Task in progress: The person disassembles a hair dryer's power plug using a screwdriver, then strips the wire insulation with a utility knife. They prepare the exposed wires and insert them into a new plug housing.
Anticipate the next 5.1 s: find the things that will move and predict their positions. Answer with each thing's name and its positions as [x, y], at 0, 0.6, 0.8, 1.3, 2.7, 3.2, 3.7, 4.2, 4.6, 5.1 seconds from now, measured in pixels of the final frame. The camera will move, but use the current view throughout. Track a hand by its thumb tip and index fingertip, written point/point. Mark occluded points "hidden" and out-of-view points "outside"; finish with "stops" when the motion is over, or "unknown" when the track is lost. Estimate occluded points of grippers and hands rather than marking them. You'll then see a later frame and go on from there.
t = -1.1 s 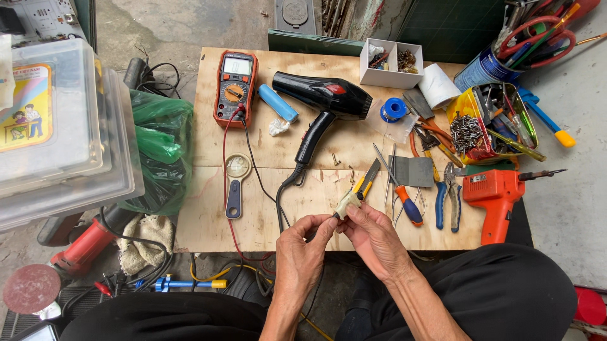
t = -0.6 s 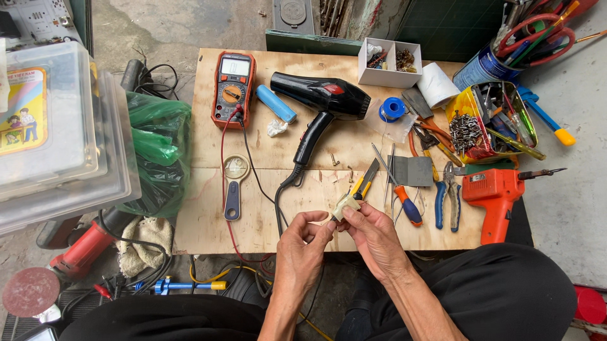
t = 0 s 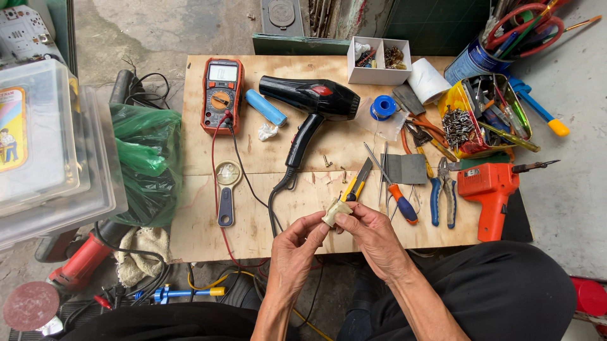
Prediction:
cream plastic plug housing half: [337, 212] [333, 212] [352, 197] [333, 148] stops
black hair dryer power cord: [324, 225] [321, 224] [314, 217] [319, 217] [322, 220] [321, 221] [323, 221] stops
left hand: [326, 225]/[328, 215] [322, 223]/[325, 219] [313, 222]/[315, 219] [318, 223]/[321, 220] [323, 223]/[327, 215] [323, 221]/[325, 221] [330, 222]/[329, 223] [330, 223]/[328, 221] [330, 224]/[333, 225] [332, 224]/[331, 239]
right hand: [338, 217]/[330, 212] [337, 216]/[328, 223] [356, 203]/[347, 214] [339, 204]/[331, 195] [329, 218]/[329, 208] [332, 213]/[333, 214] [336, 213]/[335, 217] [340, 211]/[333, 211] [337, 215]/[338, 219] [341, 214]/[343, 217]

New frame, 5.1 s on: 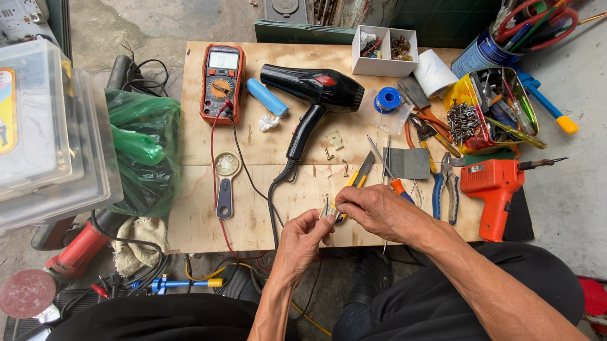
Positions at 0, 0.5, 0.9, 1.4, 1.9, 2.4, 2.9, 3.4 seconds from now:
cream plastic plug housing half: [331, 212] [329, 213] [331, 212] [316, 202] [302, 192] [302, 192] [302, 192] hidden
black hair dryer power cord: [326, 215] [324, 216] [325, 215] [307, 208] [307, 204] [310, 202] [306, 202] [303, 196]
left hand: [332, 216]/[330, 231] [331, 217]/[331, 224] [331, 216]/[330, 224] [315, 204]/[310, 187] [323, 200]/[320, 195] [322, 199]/[324, 197] [317, 198]/[320, 198] [313, 191]/[315, 193]
right hand: [341, 207]/[343, 210] [340, 209]/[345, 213] [341, 209]/[347, 213] [327, 192]/[325, 198] [327, 194]/[329, 197] [329, 195]/[333, 199] [339, 187]/[329, 187] [445, 189]/[458, 182]

